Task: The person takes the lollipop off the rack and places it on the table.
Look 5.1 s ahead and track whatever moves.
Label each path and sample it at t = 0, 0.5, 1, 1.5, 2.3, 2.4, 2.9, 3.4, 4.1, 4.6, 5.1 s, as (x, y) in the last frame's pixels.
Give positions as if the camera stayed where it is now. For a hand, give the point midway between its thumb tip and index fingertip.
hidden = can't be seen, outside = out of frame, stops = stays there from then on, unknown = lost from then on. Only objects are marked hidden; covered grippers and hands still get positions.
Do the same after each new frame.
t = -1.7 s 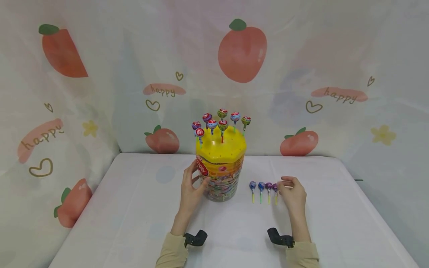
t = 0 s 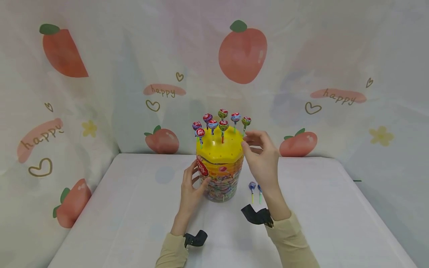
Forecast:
green lollipop with red stick: (223, 127) (223, 127) (223, 127) (223, 128) (238, 128) (240, 130) (256, 149) (258, 162) (274, 168) (283, 177) (284, 184)
right hand: (251, 138) (236, 131) (233, 129) (232, 129) (247, 129) (250, 131) (264, 149) (267, 163) (282, 169) (292, 179) (293, 186)

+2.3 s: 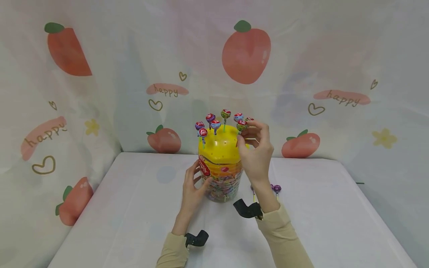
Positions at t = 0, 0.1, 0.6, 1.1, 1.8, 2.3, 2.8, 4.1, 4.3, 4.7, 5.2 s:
green lollipop with red stick: (241, 128) (243, 130) (259, 150) (261, 162) (277, 169) (286, 178) (287, 185) (284, 190) stops
right hand: (250, 129) (253, 132) (267, 150) (270, 164) (285, 171) (294, 180) (295, 188) (296, 185) (294, 181) (287, 173) (275, 158)

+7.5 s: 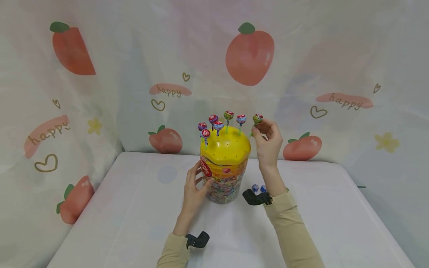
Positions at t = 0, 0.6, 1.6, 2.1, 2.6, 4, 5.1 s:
green lollipop with green stick: (257, 121) (265, 145) (275, 175) (284, 182) (296, 189) (294, 194) hidden
right hand: (263, 125) (272, 148) (283, 178) (292, 184) (304, 192) (305, 197) (288, 176)

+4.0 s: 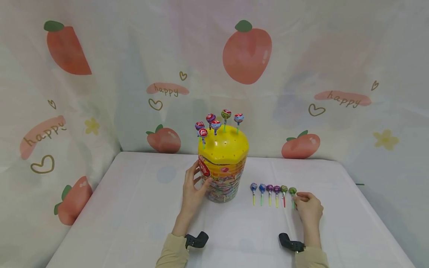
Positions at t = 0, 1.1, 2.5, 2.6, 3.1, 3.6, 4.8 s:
blue lollipop with green stick: (239, 120) (239, 120) (239, 120) (239, 120) (239, 119) (243, 115) (268, 158)
right hand: (304, 196) (287, 174) (251, 124) (249, 123) (248, 122) (252, 118) (275, 161)

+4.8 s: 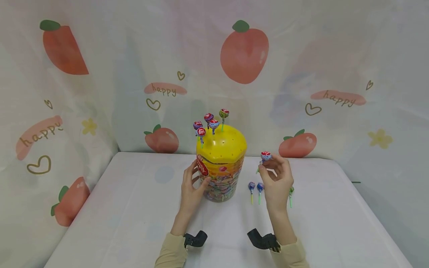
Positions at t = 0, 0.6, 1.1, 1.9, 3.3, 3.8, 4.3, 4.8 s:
blue lollipop with green stick: (265, 157) (267, 176) (271, 180) (258, 198) (250, 211) stops
right hand: (272, 160) (273, 178) (277, 182) (266, 201) (265, 201) (266, 182) (262, 153) (249, 129)

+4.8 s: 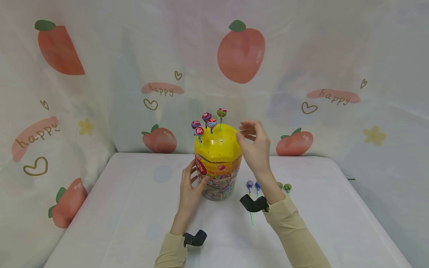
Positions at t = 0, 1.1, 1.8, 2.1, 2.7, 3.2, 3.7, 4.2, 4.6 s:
green lollipop with green stick: (221, 114) (221, 114) (224, 111) (230, 110) (245, 123) (255, 146) (259, 168) (261, 179) (261, 183)
right hand: (246, 128) (230, 116) (232, 112) (237, 111) (252, 126) (261, 147) (265, 169) (266, 180) (267, 184)

